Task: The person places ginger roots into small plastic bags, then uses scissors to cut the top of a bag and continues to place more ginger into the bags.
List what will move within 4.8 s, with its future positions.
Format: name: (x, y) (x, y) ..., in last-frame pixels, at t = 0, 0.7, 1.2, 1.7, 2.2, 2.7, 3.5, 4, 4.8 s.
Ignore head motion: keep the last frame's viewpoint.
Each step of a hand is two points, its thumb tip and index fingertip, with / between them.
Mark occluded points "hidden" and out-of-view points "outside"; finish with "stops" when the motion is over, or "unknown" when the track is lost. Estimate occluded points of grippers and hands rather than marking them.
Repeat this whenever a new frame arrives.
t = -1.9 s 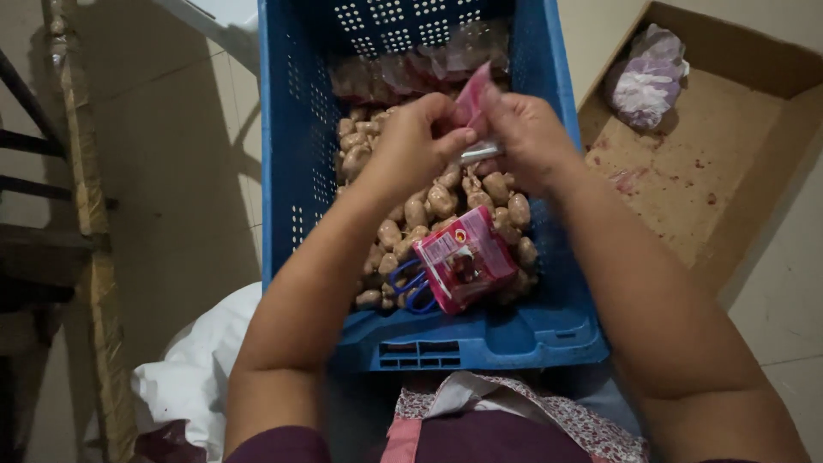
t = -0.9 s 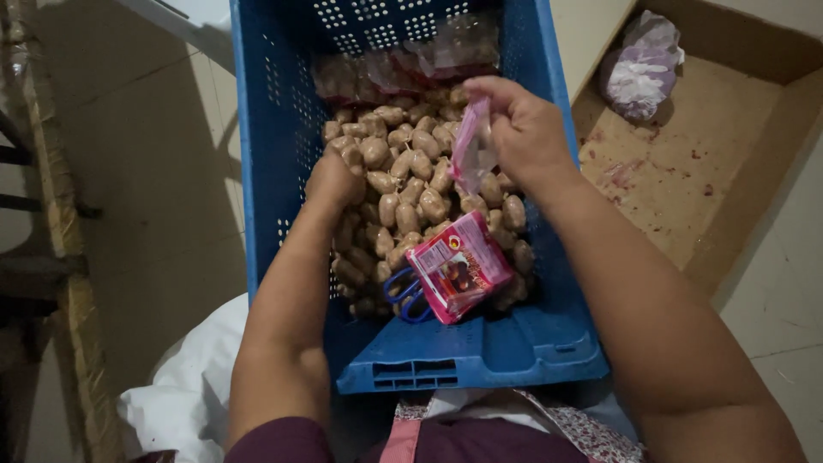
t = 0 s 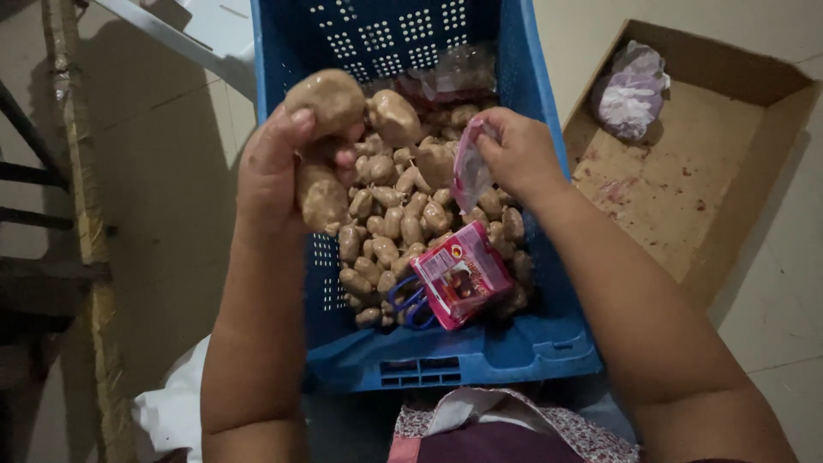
small clear plastic bag with pink label: (471, 167) (463, 179) (466, 188) (475, 122) (475, 137) (475, 151) (461, 177) (474, 142) (429, 162)
string of tan ginger-like links: (341, 129) (431, 127) (439, 138) (432, 163) (443, 144) (432, 162) (432, 155) stops
left hand: (312, 116)/(337, 89) (413, 103)/(435, 93) (423, 120)/(447, 93) (412, 154)/(443, 119) (430, 131)/(445, 101) (428, 157)/(425, 142) (452, 171)/(432, 129) (458, 168)/(441, 147) (444, 164)/(403, 138)
right hand: (482, 138)/(470, 128) (475, 149)/(477, 146) (465, 132)/(476, 141) (470, 116)/(476, 131) (464, 138)/(466, 125) (474, 120)/(470, 133) (465, 128)/(455, 144) (436, 161)/(433, 142) (437, 211)/(432, 189)

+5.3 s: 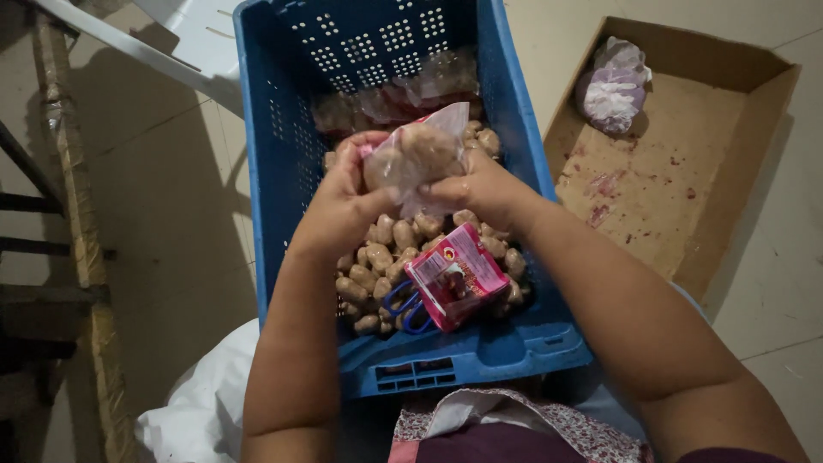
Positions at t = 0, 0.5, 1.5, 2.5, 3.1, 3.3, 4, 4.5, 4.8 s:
small clear plastic bag with pink label: (418, 157) (432, 153) (448, 134) (454, 137) (453, 142) (443, 144) (420, 167) (423, 168) (431, 168)
string of tan ginger-like links: (414, 157) (432, 151) (445, 137) (454, 139) (452, 145) (442, 146) (423, 162) (423, 169) (430, 171)
left hand: (409, 203)/(387, 138) (414, 160)/(394, 150) (433, 178)/(412, 159) (424, 145)/(421, 156) (420, 171)/(410, 185) (410, 172)/(391, 175) (406, 143)/(398, 140) (371, 130)/(389, 139) (393, 140)/(385, 145)
right hand: (413, 191)/(406, 162) (420, 158)/(410, 139) (444, 127)/(433, 135) (458, 120)/(436, 132) (457, 123)/(430, 135) (457, 132)/(427, 137) (406, 178)/(406, 147) (449, 128)/(407, 137) (453, 120)/(407, 133)

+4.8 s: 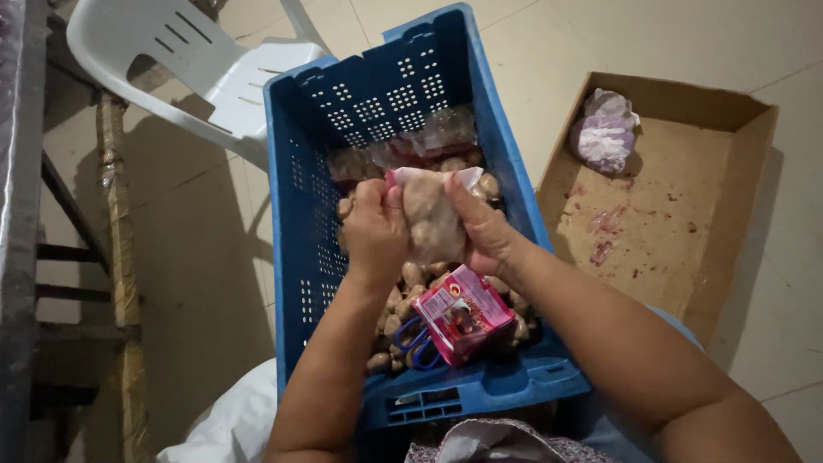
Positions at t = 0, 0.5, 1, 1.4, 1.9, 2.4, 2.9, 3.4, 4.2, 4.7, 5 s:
small clear plastic bag with pink label: (431, 212) (429, 213) (440, 213) (435, 198) (425, 201) (419, 215) (423, 205) (413, 222) (443, 218) (338, 198) (339, 153)
string of tan ginger-like links: (431, 215) (434, 215) (451, 215) (453, 199) (448, 202) (440, 214) (443, 207) (434, 222) (453, 223) hidden hidden
left hand: (397, 189)/(390, 194) (416, 184)/(417, 198) (422, 196)/(417, 199) (430, 226)/(415, 199) (418, 245)/(403, 229) (420, 225)/(401, 185) (401, 226)/(388, 184) (381, 187)/(388, 182) (423, 188)/(425, 205) (339, 177)/(338, 189) (322, 129)/(325, 140)
right hand: (447, 171)/(409, 182) (453, 170)/(415, 187) (433, 188)/(429, 189) (478, 158)/(446, 166) (468, 154)/(433, 169) (456, 167)/(429, 182) (457, 165)/(434, 180) (437, 177)/(419, 196) (435, 181)/(433, 190) (477, 151)/(481, 146) (476, 164)/(480, 157)

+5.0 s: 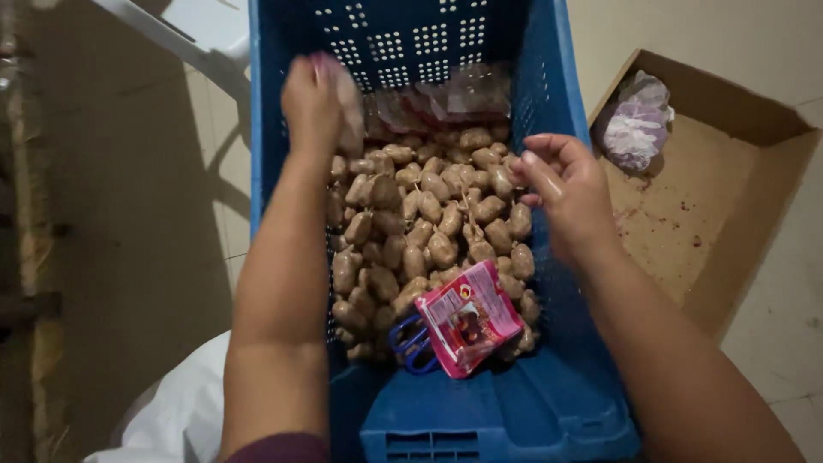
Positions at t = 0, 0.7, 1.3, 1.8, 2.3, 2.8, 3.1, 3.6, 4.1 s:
small clear plastic bag with pink label: (467, 316) (467, 316) (467, 316) (467, 316) (467, 316) (467, 316) (467, 316) (467, 306) (458, 293)
left hand: (321, 64)/(322, 78) (456, 231)/(442, 230) (454, 282)/(454, 264) (454, 270)/(453, 265) (464, 275)/(464, 263) (460, 264)/(465, 264) (464, 271)/(470, 268) (462, 268)/(460, 267) (447, 261)/(452, 246)
right hand: (526, 156)/(529, 146) (493, 168)/(492, 163) (465, 193)/(466, 187) (463, 197)/(463, 192) (461, 198)/(461, 191) (458, 201)/(456, 189) (456, 201)/(455, 189) (455, 203)/(455, 190) (450, 227)/(454, 206)

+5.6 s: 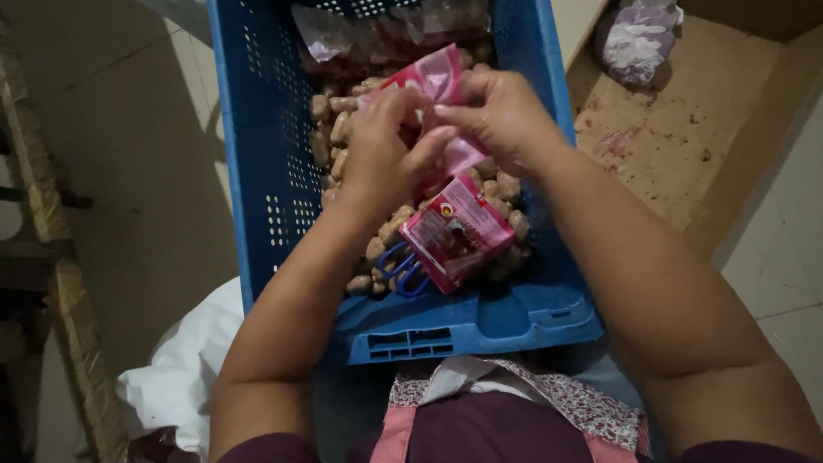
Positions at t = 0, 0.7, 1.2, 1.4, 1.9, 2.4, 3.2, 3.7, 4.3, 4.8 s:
small clear plastic bag with pink label: (431, 109) (460, 98) (458, 117) (459, 116) (456, 117) (456, 123) (449, 88) (458, 96) (470, 91) (417, 86)
string of tan ginger-like links: hidden hidden hidden hidden (331, 112) (367, 100) (429, 152) (431, 156) (426, 120) (421, 83)
left hand: (450, 129)/(428, 117) (344, 106)/(330, 93) (360, 170)/(344, 157) (361, 170)/(349, 161) (331, 128)/(319, 119) (371, 140)/(372, 82) (433, 183)/(445, 148) (434, 176)/(445, 150) (461, 147)/(452, 122) (423, 113)/(414, 95)
right hand: (432, 117)/(432, 104) (490, 63)/(467, 38) (471, 80)/(465, 67) (475, 79)/(466, 65) (468, 76)/(466, 67) (467, 80)/(462, 73) (459, 69)/(447, 87) (435, 118)/(422, 114) (436, 111)/(431, 105) (475, 55)/outside

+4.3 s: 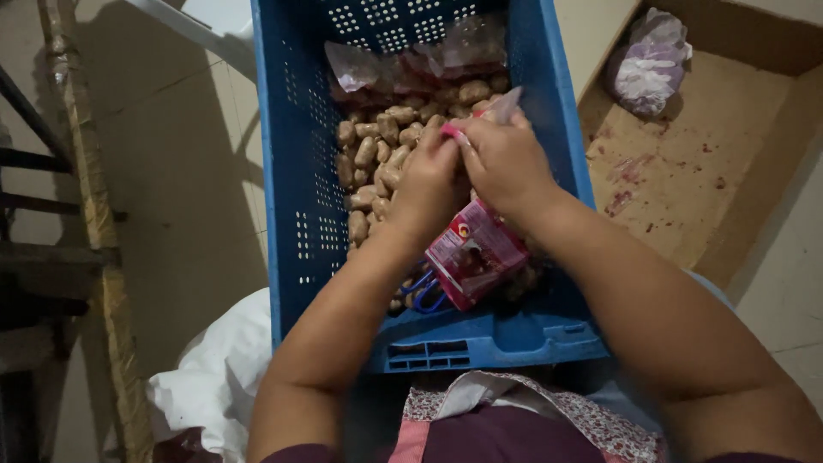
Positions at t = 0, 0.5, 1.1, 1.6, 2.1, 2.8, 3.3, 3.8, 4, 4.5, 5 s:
small clear plastic bag with pink label: (486, 118) (438, 114) (451, 123) (464, 111) (470, 117) (482, 104) (465, 102) (453, 115) (456, 120) (468, 117) (459, 126)
string of tan ginger-like links: (446, 143) (442, 111) (447, 122) (465, 106) (479, 121) (489, 106) (465, 100) (455, 111) (458, 115) (468, 117) (460, 123)
left hand: (477, 169)/(470, 146) (443, 137)/(436, 121) (440, 158)/(441, 132) (425, 137)/(403, 90) (422, 147)/(428, 103) (440, 114)/(437, 120) (407, 83)/(388, 60) (420, 108)/(416, 88) (436, 115)/(427, 102) (443, 124)/(435, 119) (442, 98)/(439, 117)
right hand: (455, 136)/(450, 131) (492, 88)/(506, 37) (431, 157)/(447, 119) (455, 126)/(463, 118) (457, 115)/(462, 122) (482, 100)/(476, 89) (486, 102)/(466, 76) (463, 122)/(454, 89) (462, 130)/(450, 95) (466, 136)/(449, 103) (453, 144)/(444, 110)

